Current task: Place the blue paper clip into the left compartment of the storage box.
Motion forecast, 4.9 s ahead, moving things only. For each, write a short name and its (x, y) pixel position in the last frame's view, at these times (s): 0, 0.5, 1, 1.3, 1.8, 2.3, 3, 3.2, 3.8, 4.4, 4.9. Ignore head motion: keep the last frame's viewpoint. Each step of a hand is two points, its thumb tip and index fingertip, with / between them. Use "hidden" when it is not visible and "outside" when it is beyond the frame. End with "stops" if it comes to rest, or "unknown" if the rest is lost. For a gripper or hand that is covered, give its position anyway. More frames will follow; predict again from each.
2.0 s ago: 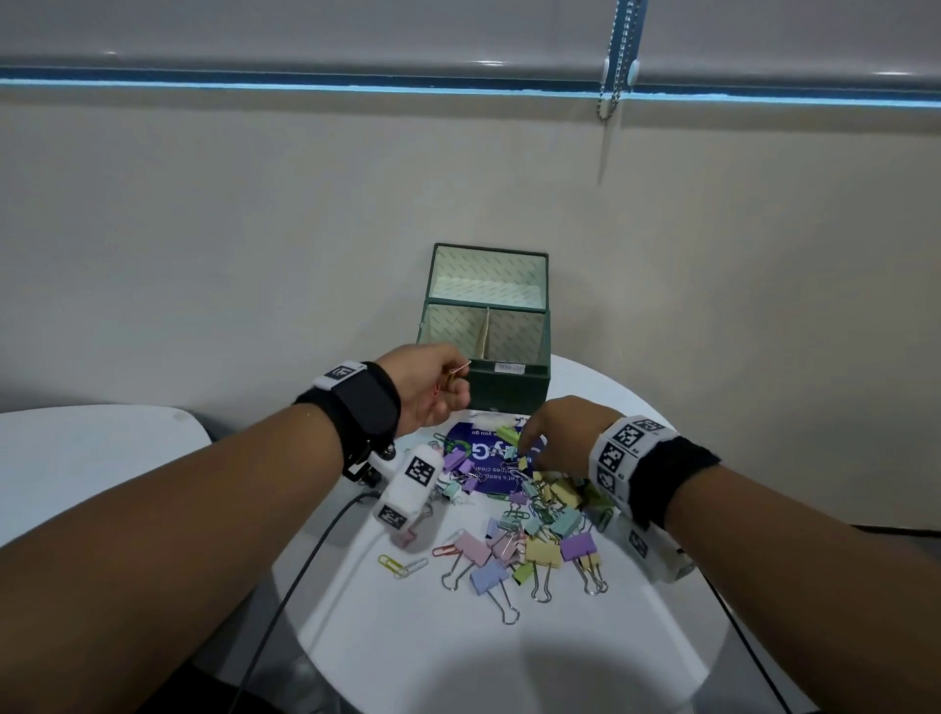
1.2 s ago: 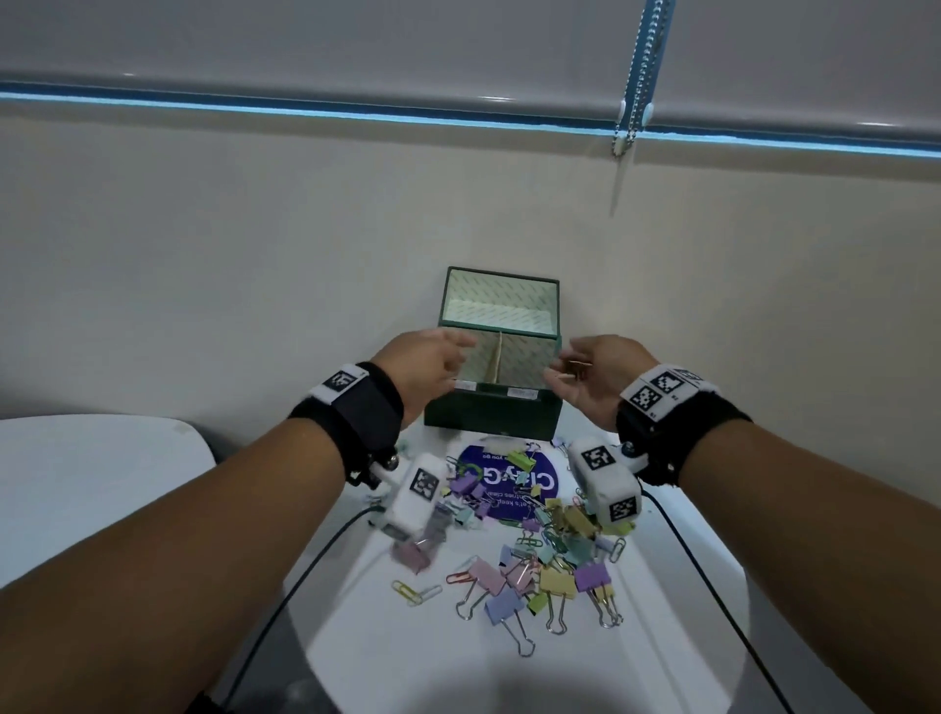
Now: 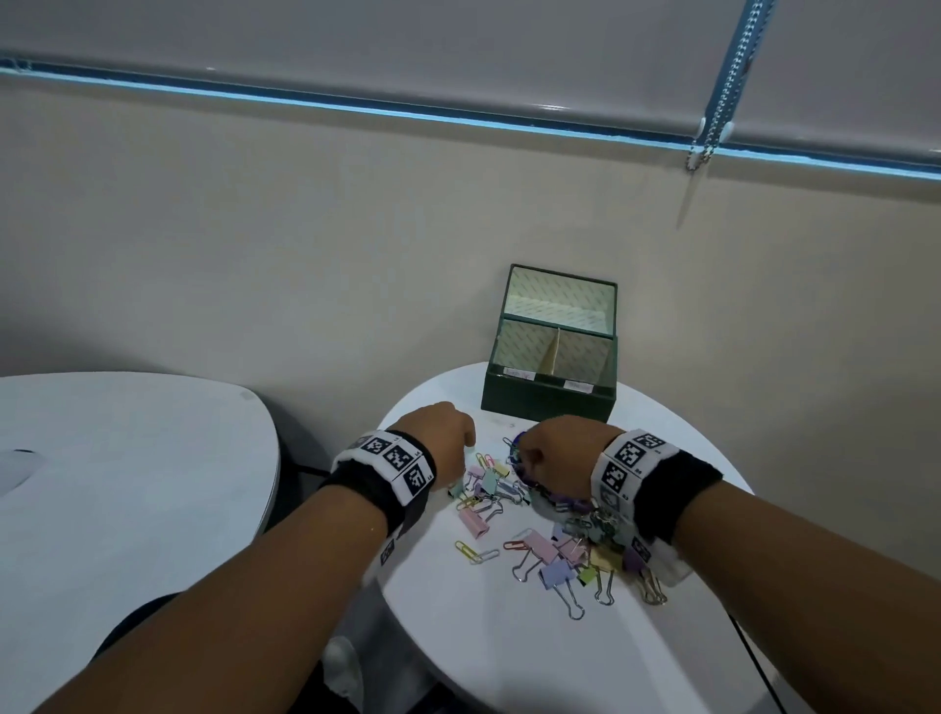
blue paper clip: hidden hidden hidden hidden hidden hidden hidden hidden (601, 400) (610, 366) (627, 368)
left hand: (452, 457)/(475, 438) (479, 461)/(481, 457) (466, 459)/(457, 458) (450, 437)/(464, 423) (459, 461)/(452, 456) (457, 465)/(455, 463) (467, 440)/(473, 448) (470, 433)/(464, 455) (438, 414)/(457, 433) (455, 455)/(451, 462) (474, 487)/(471, 495)
right hand: (552, 473)/(542, 480) (540, 456)/(536, 461) (544, 463)/(536, 466) (542, 466)/(543, 460) (544, 457)/(541, 456) (524, 459)/(509, 468) (523, 483)/(526, 480) (522, 490)/(525, 483) (599, 399)/(603, 408) (644, 327)/(615, 367) (657, 325)/(616, 363)

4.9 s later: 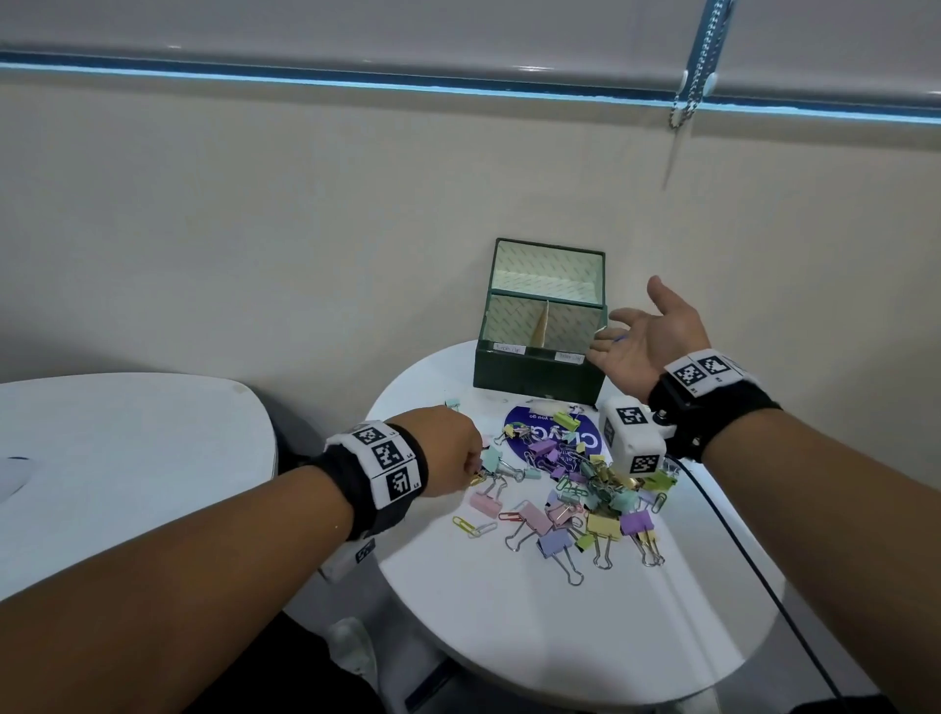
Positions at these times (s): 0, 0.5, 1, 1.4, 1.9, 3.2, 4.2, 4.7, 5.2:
blue paper clip: (619, 336) (595, 337) (609, 333) (621, 330) hidden hidden hidden hidden hidden
left hand: (471, 463)/(469, 471) (475, 476)/(476, 477) (497, 437)/(483, 438) (543, 340)/(541, 342) (589, 318)/(572, 303) (584, 475)/(586, 460) (559, 457)/(585, 468) (608, 495)/(587, 479) (585, 472)/(601, 480)
right hand: (647, 289)/(608, 332) (593, 344)/(587, 333) (610, 316)/(612, 316) (622, 343)/(608, 334) (607, 343)/(599, 336) (621, 464)/(626, 452) (633, 486)/(610, 472) (620, 484)/(612, 483) (627, 475)/(617, 480)

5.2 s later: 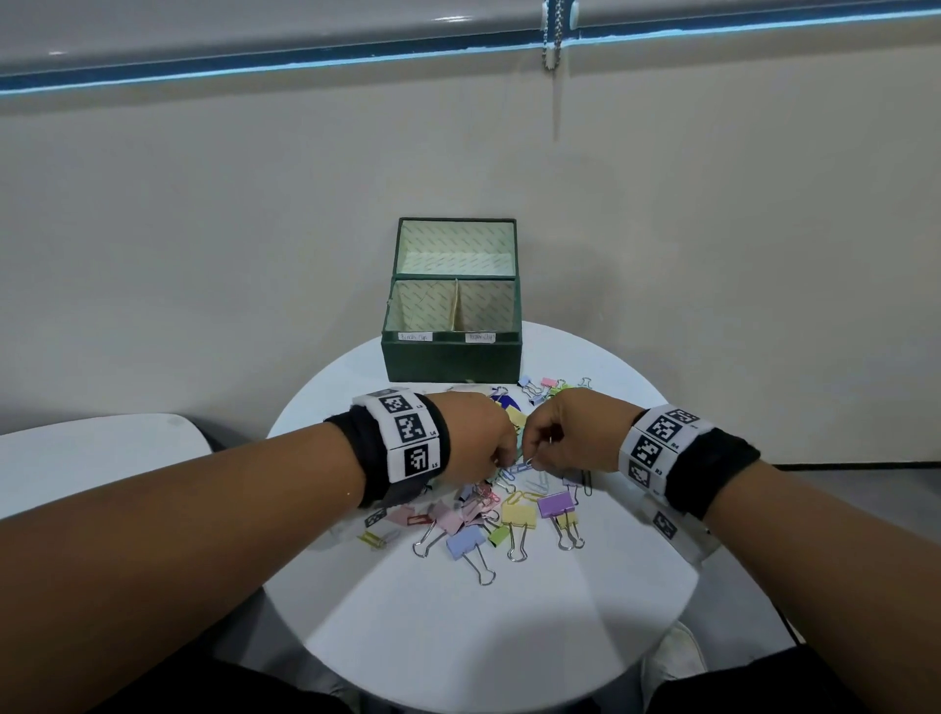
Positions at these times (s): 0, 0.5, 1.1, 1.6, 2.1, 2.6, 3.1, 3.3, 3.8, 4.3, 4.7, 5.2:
white paper clip: hidden hidden hidden hidden hidden hidden hidden hidden (568, 444) (581, 440) (581, 435) (549, 427)
left hand: (493, 460)/(514, 465) (472, 456)/(456, 454) (453, 483)/(483, 467) (494, 492)/(488, 501) (473, 307)/(471, 298) (417, 380)/(424, 368) (390, 427)/(401, 431) (392, 434)/(399, 446) (420, 518)/(441, 481) (497, 506)/(492, 466) (486, 483)/(481, 488) (465, 450)/(488, 440)
right hand: (541, 455)/(530, 462) (537, 418)/(519, 433) (545, 426)/(553, 432) (531, 472)/(534, 471) (539, 437)/(537, 444) (525, 317)/(528, 327) (496, 316)/(487, 301) (498, 315)/(473, 298) (592, 447)/(554, 458) (590, 465)/(568, 458) (557, 443)/(547, 435) (557, 427)/(539, 432)

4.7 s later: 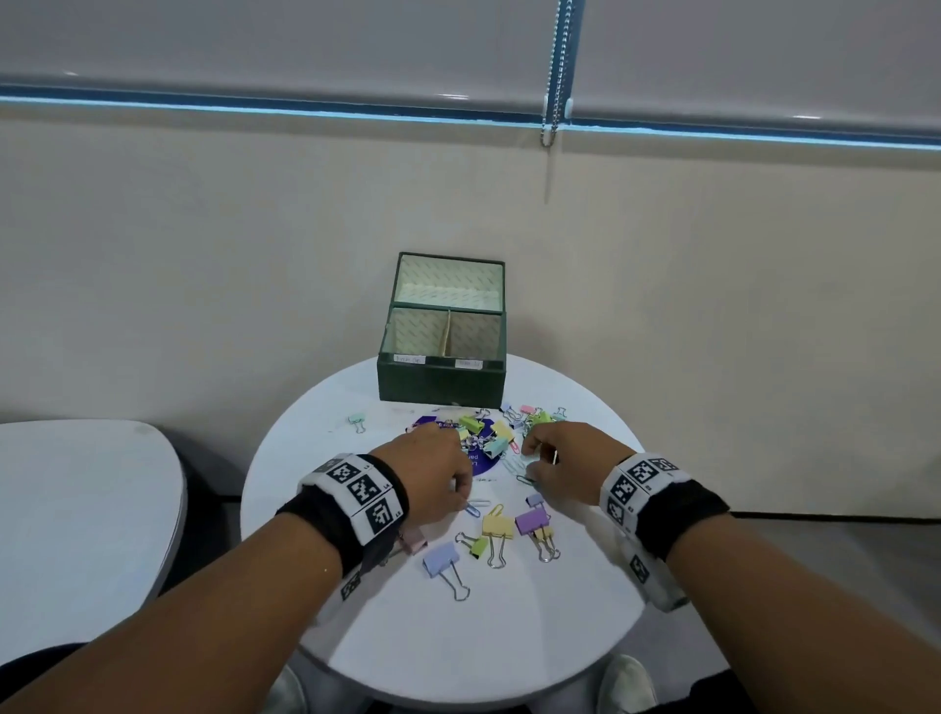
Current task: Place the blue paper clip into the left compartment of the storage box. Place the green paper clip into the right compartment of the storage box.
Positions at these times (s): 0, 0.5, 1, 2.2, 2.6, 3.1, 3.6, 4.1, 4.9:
white paper clip: (554, 456) (526, 448) (544, 463) hidden hidden hidden hidden hidden hidden
left hand: (467, 494)/(462, 499) (452, 460)/(473, 453) (450, 463)/(476, 468) (455, 467)/(477, 455) (490, 496)/(487, 495) (505, 446)/(486, 461) (491, 509)/(498, 513) (451, 383)/(447, 388) (445, 331)/(452, 310)
right hand: (532, 462)/(523, 455) (533, 447)/(517, 452) (535, 474)/(537, 475) (520, 458)/(523, 461) (531, 443)/(522, 437) (519, 460)/(530, 465) (526, 478)/(525, 475) (522, 361)/(529, 367) (488, 329)/(481, 318)

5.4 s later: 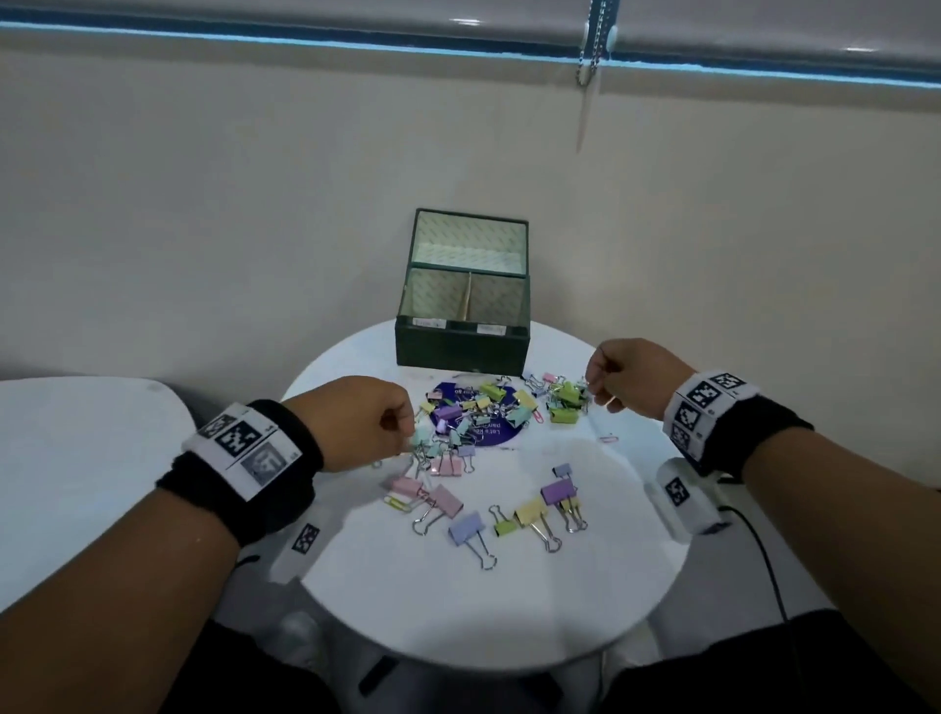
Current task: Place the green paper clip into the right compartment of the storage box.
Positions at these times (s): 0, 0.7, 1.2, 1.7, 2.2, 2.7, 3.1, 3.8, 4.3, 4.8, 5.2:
left hand: (405, 438)/(410, 438) (449, 448)/(463, 431) (436, 433)/(451, 427) (439, 422)/(465, 396) (446, 432)/(475, 416) (455, 429)/(496, 413) (467, 421)/(462, 412) (463, 404)/(466, 398) (486, 427)/(480, 411) (472, 415)/(466, 415) (477, 420)/(494, 411)
right hand: (618, 381)/(598, 387) (566, 390)/(557, 406) (546, 432)/(542, 432) (553, 454)/(549, 443) (528, 371)/(537, 362) (496, 390)/(496, 401) (491, 408)/(494, 410) (490, 410)/(487, 414) (498, 387)/(494, 392) (522, 324)/(526, 332) (501, 307)/(490, 284)

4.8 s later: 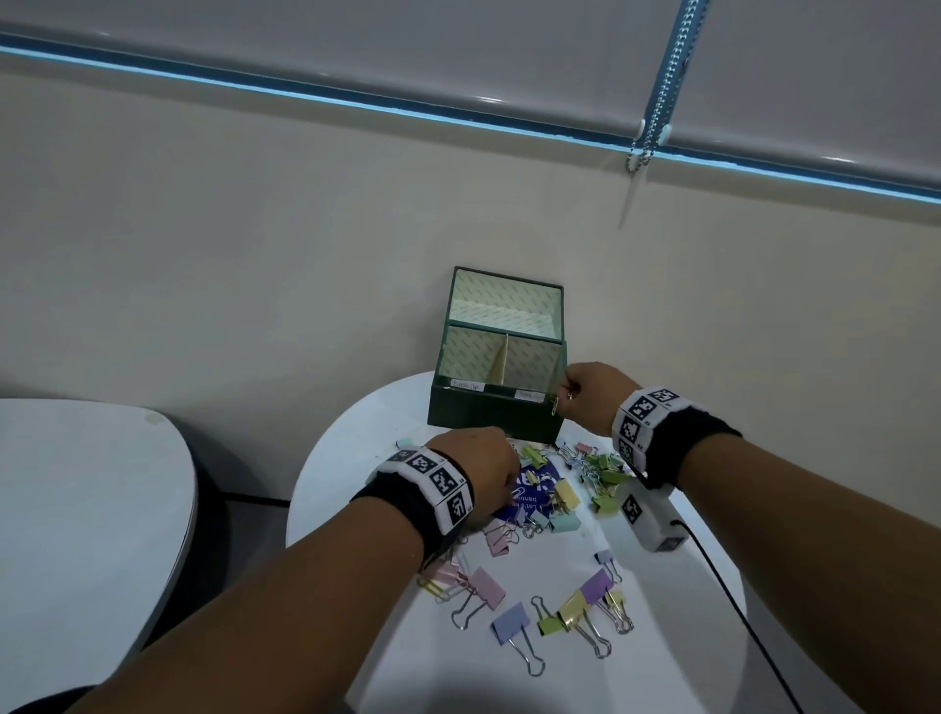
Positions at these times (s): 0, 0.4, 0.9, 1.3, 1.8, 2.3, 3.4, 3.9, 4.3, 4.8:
pink binder clip: (441, 566) (441, 566) (441, 566) (441, 566) (441, 566) (441, 566) (441, 566) (427, 537) hidden hidden
left hand: (514, 486)/(505, 485) (519, 493)/(534, 483) (504, 483)/(503, 488) (506, 493)/(491, 491) (549, 381)/(542, 387) (527, 359)/(551, 347) (395, 453)/(400, 450) (453, 504)/(457, 499) (442, 522)/(458, 518) (464, 585)/(469, 558)
right hand: (565, 393)/(571, 402) (544, 374)/(532, 349) (598, 422)/(581, 424) (615, 457)/(603, 451) (608, 475)/(592, 467) (600, 477)/(581, 454) (511, 539)/(475, 518) (520, 491)/(499, 485) (488, 578)/(490, 561) (517, 574)/(498, 568)

